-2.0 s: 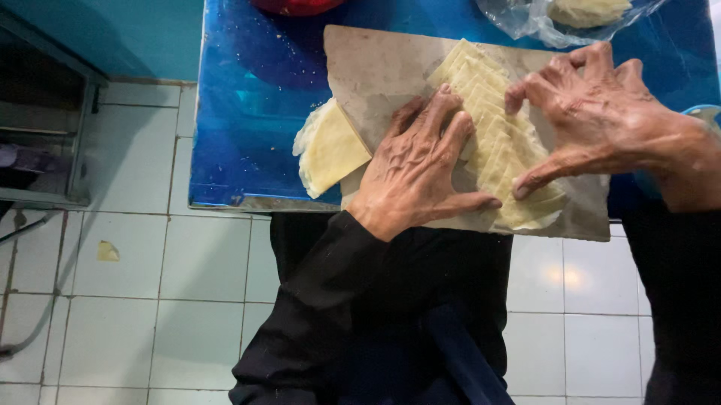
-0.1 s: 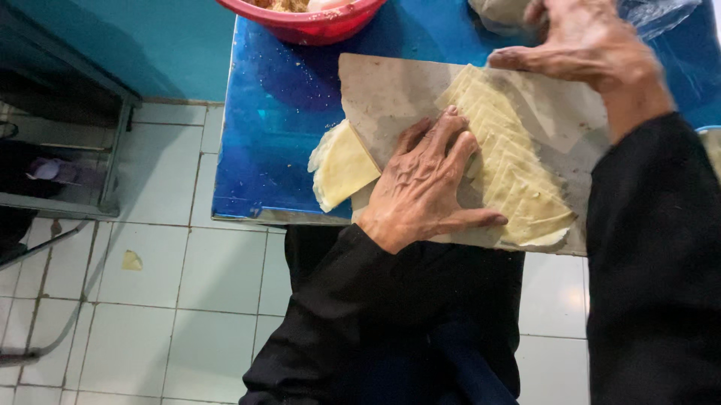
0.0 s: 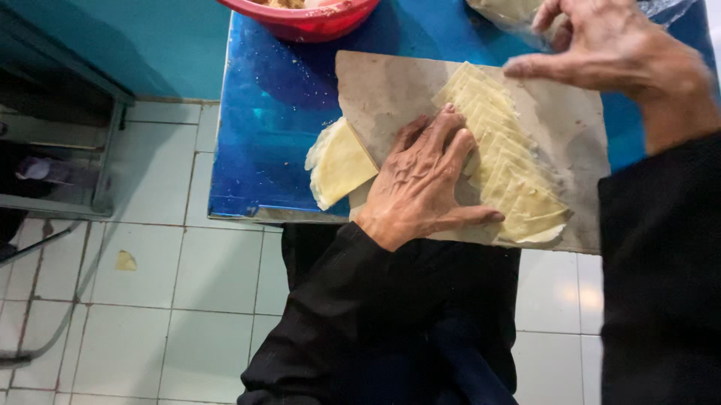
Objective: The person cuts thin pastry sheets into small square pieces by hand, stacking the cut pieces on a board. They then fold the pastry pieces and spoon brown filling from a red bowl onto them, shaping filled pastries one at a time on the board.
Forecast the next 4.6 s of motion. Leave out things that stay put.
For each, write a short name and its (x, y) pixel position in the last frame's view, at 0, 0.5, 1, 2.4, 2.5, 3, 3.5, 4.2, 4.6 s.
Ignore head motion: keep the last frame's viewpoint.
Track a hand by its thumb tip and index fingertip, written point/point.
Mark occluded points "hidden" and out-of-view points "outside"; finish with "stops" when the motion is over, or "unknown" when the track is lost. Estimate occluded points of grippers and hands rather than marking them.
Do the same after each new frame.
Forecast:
thick stack of pastry wrappers: (340, 162) (340, 162) (340, 162) (340, 162) (340, 162) (340, 162) (340, 162) (340, 162) (353, 154)
left hand: (498, 216)/(466, 140) (498, 218)/(468, 137) (499, 219)/(471, 137) (487, 211)/(455, 142) (480, 211)/(454, 148) (475, 206)/(458, 118) (466, 197)/(457, 141) (354, 187)/(313, 141) (357, 154)/(346, 131)
right hand: (503, 87)/(540, 28) (542, 189)/(538, 106) (533, 196)/(537, 111) (616, 243)/(613, 219) (677, 243)/outside (644, 156)/outside (637, 265)/(655, 262) (556, 257)/(569, 231) (555, 273)/(568, 252)

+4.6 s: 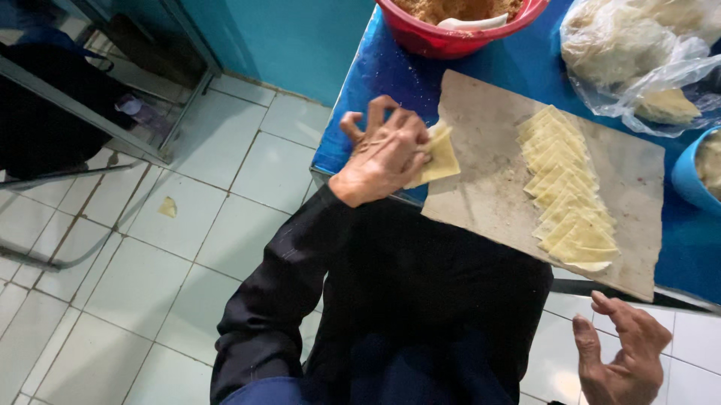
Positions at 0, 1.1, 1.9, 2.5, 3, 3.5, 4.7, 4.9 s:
gray-brown rectangular board: (546, 183) (546, 183) (544, 182) (536, 180) (537, 176) (543, 167) stops
thick stack of pastry wrappers: (433, 155) (397, 132) (349, 155) stops
small pastry wrapper: (587, 249) (587, 249) (588, 244) (588, 248) (600, 238) (590, 242) (484, 191) (486, 196)
fanned row of pastry wrappers: (564, 186) (564, 186) (561, 181) (563, 185) (571, 175) (560, 152) stops
left hand: (425, 161)/(422, 139) (395, 148)/(403, 108) (440, 231)/(456, 189) (435, 229)/(449, 193) (443, 234)/(456, 196) (448, 239)/(458, 195) (451, 207)/(458, 199) (455, 218)/(459, 207)
right hand: (576, 322)/(593, 306) (671, 338)/(683, 318) (584, 285)/(612, 265) (595, 293)/(618, 272) (611, 278)/(642, 263) (586, 262)/(589, 250) (484, 233)/(479, 212) (516, 204)/(521, 186)

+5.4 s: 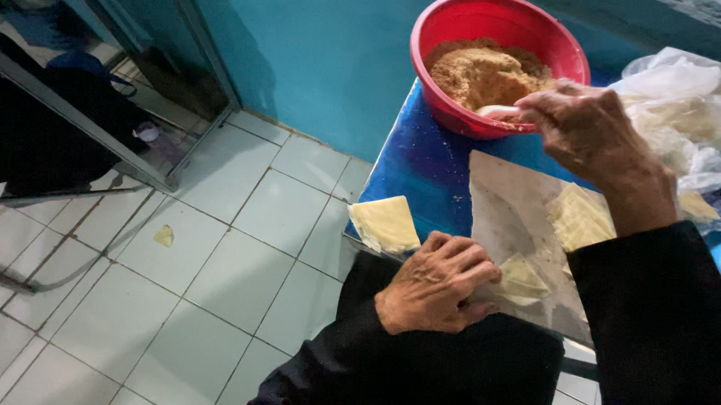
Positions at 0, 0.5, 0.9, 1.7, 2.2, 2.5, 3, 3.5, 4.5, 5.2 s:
white plastic spoon: (509, 111) (511, 89) (551, 96) (592, 192) (546, 286) (547, 285) (608, 184) (504, 113) hidden hidden
left hand: (490, 312)/(493, 279) (496, 317)/(496, 284) (492, 311)/(496, 272) (480, 301)/(480, 273) (471, 282)/(474, 273) (470, 281)/(474, 275) (471, 279)/(469, 275) (471, 282)/(470, 278) (472, 279)/(470, 264) (481, 278)/(487, 273)
right hand: (527, 106)/(524, 99) (542, 66)/(525, 75) (607, 76)/(591, 86) (661, 194)/(641, 195) (595, 295)/(587, 294) (596, 309)/(597, 309) (660, 216)/(639, 211) (523, 152)/(541, 131) (527, 290)/(531, 278) (512, 296)/(515, 271)

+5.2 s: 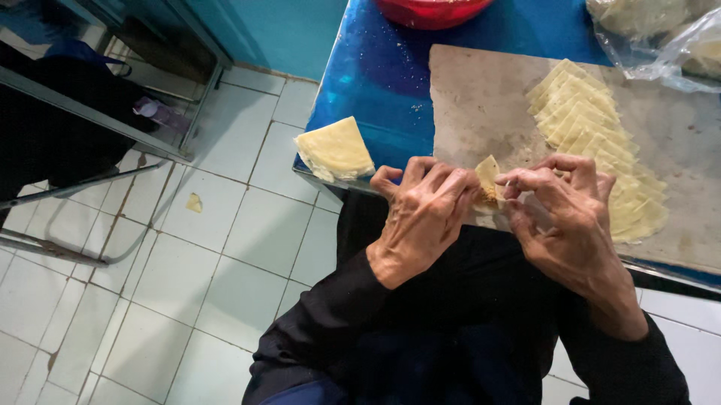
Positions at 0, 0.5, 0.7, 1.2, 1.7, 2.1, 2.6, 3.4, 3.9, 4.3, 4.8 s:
small pastry wrapper: (487, 186) (490, 187) (489, 185) (490, 181) (490, 175) (491, 174) (493, 170) (497, 167) (503, 150) (508, 137) (408, 107)
small pastry wrapper: (636, 217) (636, 217) (636, 217) (636, 217) (636, 217) (636, 217) (636, 217) (636, 217) (636, 217) (623, 220) (609, 223)
left hand: (469, 194)/(473, 187) (466, 199)/(476, 194) (465, 209)/(476, 197) (468, 198)/(480, 190) (478, 188)/(486, 178) (480, 192)/(483, 182) (479, 179)/(486, 173) (487, 182)/(494, 165) (476, 160)/(490, 117) (480, 139)/(485, 135) (393, 124)/(374, 105)
right hand: (508, 207)/(506, 180) (496, 211)/(506, 188) (497, 212)/(502, 194) (497, 227)/(498, 196) (501, 199)/(504, 185) (505, 199)/(501, 181) (504, 186)/(507, 171) (511, 177)/(515, 167) (499, 180)/(507, 141) (541, 190)/(557, 158) (633, 251)/(644, 242)

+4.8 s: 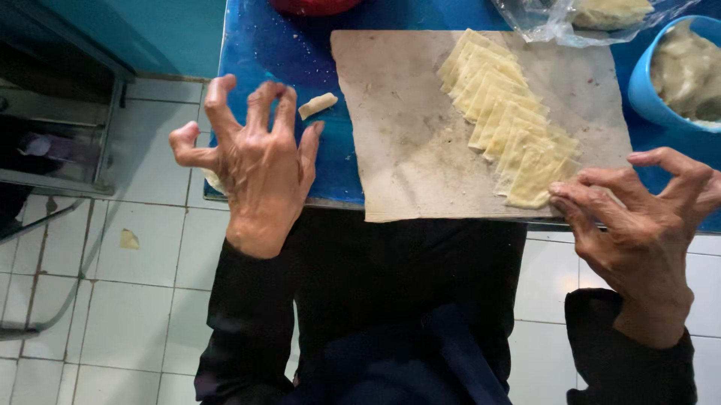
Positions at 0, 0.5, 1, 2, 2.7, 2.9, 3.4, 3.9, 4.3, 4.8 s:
white plastic spoon: hidden hidden hidden outside outside outside (496, 27) (486, 155) (475, 160) (486, 164)
small pastry wrapper: (539, 182) (565, 141) (414, 160) (419, 173) stops
left hand: (314, 122)/(289, 106) (506, 239)/(505, 190) (394, 164)/(400, 150) (417, 203)/(425, 187) (422, 198)/(428, 186) (422, 195)/(427, 186) (409, 189)/(413, 185) (398, 184)/(402, 183) (401, 186)/(403, 182) (404, 186)/(407, 185)
right hand: (564, 203)/(572, 193) (601, 131)/(604, 130) (443, 173)/(444, 164) outside outside outside outside/(539, 6) (527, 152)/(527, 147) (531, 175)/(525, 163) (558, 181)/(542, 170)

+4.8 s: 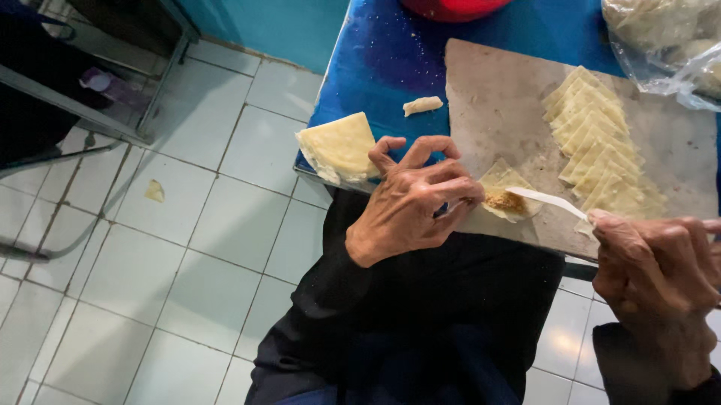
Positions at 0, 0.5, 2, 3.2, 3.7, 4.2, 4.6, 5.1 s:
small pastry wrapper: (507, 192) (507, 192) (508, 189) (502, 178) (500, 176) (502, 173) stops
left hand: (468, 201)/(474, 201) (466, 203)/(478, 197) (481, 200)/(500, 183) (479, 194)/(487, 185) (480, 199)/(487, 185) (481, 187)/(492, 170) (485, 182)/(485, 174) (479, 178)/(483, 171)
right hand: (621, 232)/(609, 217) (557, 2)/outside (519, 213)/(524, 194) (503, 205)/(504, 190) (505, 199)/(501, 180) (497, 193)/(498, 177) (500, 189)/(501, 171) (506, 192)/(503, 177)

